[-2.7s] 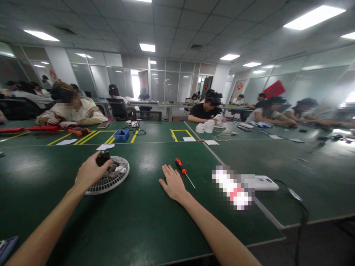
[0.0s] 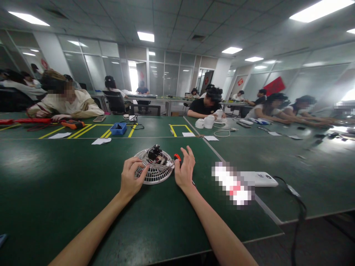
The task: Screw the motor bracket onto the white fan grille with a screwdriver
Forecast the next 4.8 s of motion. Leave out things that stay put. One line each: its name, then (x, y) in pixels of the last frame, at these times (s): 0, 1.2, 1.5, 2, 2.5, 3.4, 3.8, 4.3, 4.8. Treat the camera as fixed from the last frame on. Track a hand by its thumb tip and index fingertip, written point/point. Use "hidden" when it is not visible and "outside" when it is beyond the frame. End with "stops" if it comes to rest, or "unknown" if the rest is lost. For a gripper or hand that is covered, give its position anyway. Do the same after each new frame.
red and black screwdriver: (178, 159) (179, 164) (180, 161) (177, 161) (177, 162) (168, 160) (166, 163) (170, 165) (183, 162)
left hand: (146, 166)/(143, 168) (148, 168)/(149, 165) (150, 169)/(148, 169) (153, 171)/(151, 171) (153, 172)/(152, 172) (140, 158)/(136, 156) (133, 155)/(131, 153) (133, 154)/(132, 154) (147, 159)/(146, 158)
right hand: (178, 160)/(179, 148) (181, 159)/(185, 151) (185, 157)/(189, 154) (181, 156)/(190, 153) (182, 157)/(190, 153) (176, 157)/(181, 156) (168, 167)/(172, 160) (168, 162)/(170, 168) (180, 161)/(177, 168)

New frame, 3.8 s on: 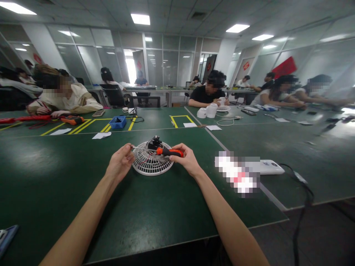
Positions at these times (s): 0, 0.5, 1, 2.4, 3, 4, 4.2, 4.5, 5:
red and black screwdriver: (160, 151) (158, 154) (173, 157) (191, 155) (189, 155) stops
left hand: (132, 147)/(130, 146) (132, 146)/(131, 147) (146, 150)/(145, 150) (160, 149)/(159, 146) (161, 149)/(160, 146) (161, 149)/(160, 148) (161, 149)/(159, 148) (162, 149)/(160, 148) (157, 144)/(158, 136)
right hand: (169, 158)/(173, 151) (169, 153)/(171, 159) (181, 151)/(178, 159) (193, 154)/(193, 160) (191, 153)/(192, 160) (189, 160)/(193, 156) (189, 154)/(193, 161) (188, 161)/(194, 157) (189, 157)/(193, 157)

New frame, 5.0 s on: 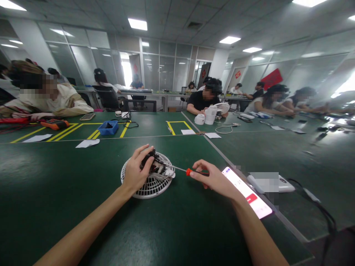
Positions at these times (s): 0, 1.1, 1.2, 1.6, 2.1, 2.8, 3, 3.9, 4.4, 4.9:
white fan grille with black motor: (147, 174) (147, 176) (147, 176) (147, 176) (147, 176) (147, 177) (147, 176) (147, 177) (145, 181) (140, 187)
left hand: (152, 157)/(153, 148) (158, 163)/(152, 148) (157, 163)/(151, 149) (156, 163)/(150, 149) (157, 164)/(152, 149) (157, 163)/(151, 148) (157, 164)/(152, 149) (153, 155)/(152, 152) (154, 160)/(148, 149) (149, 171)/(137, 154)
right hand: (190, 174)/(194, 173) (198, 166)/(200, 167) (196, 166)/(199, 170) (192, 176)/(194, 177) (190, 183)/(194, 178) (189, 177)/(193, 180) (189, 171)/(192, 181) (191, 169)/(195, 183) (190, 170)/(193, 186) (187, 180)/(189, 175)

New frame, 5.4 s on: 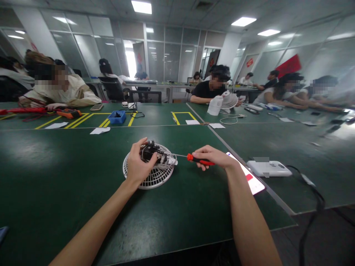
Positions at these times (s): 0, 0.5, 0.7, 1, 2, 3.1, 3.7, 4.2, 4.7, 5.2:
red and black screwdriver: (190, 157) (190, 158) (189, 157) (190, 157) (189, 154) (184, 153) stops
left hand: (155, 153)/(147, 138) (155, 151)/(150, 140) (155, 151)/(150, 142) (155, 151)/(150, 142) (154, 150)/(150, 142) (149, 149)/(143, 139) (149, 150)/(141, 140) (153, 152)/(134, 136) (153, 154)/(135, 136) (154, 153)/(135, 134)
right hand: (190, 155)/(195, 163) (192, 166)/(191, 158) (191, 164)/(193, 159) (190, 155)/(191, 158) (190, 148)/(193, 150) (188, 144)/(189, 146) (190, 149)/(191, 145) (191, 149)/(191, 143) (191, 144)/(189, 147) (193, 139)/(189, 148)

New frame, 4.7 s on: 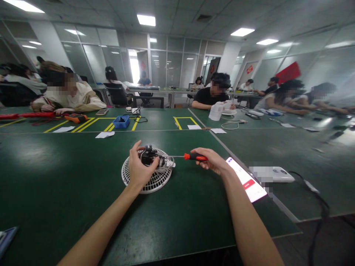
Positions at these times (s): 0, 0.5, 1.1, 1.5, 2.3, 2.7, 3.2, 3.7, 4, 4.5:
left hand: (157, 158)/(140, 141) (157, 157)/(140, 138) (156, 157)/(146, 144) stops
right hand: (193, 149)/(191, 152) (195, 144)/(191, 153) (193, 148)/(189, 155) (192, 151)/(188, 154) (191, 154)/(188, 154) (191, 152)/(187, 156) (192, 155)/(190, 151) (191, 154)/(190, 152) (191, 151)/(188, 154) (193, 158)/(192, 149)

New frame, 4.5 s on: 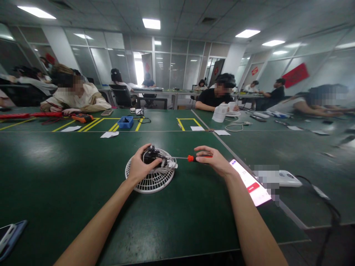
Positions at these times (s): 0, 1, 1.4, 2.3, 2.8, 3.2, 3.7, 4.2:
right hand: (195, 159)/(194, 151) (195, 159)/(194, 152) (196, 149)/(192, 156) (195, 159)/(194, 152) (197, 148)/(193, 153) (198, 159)/(196, 150) (198, 150)/(193, 151) (198, 163)/(197, 151)

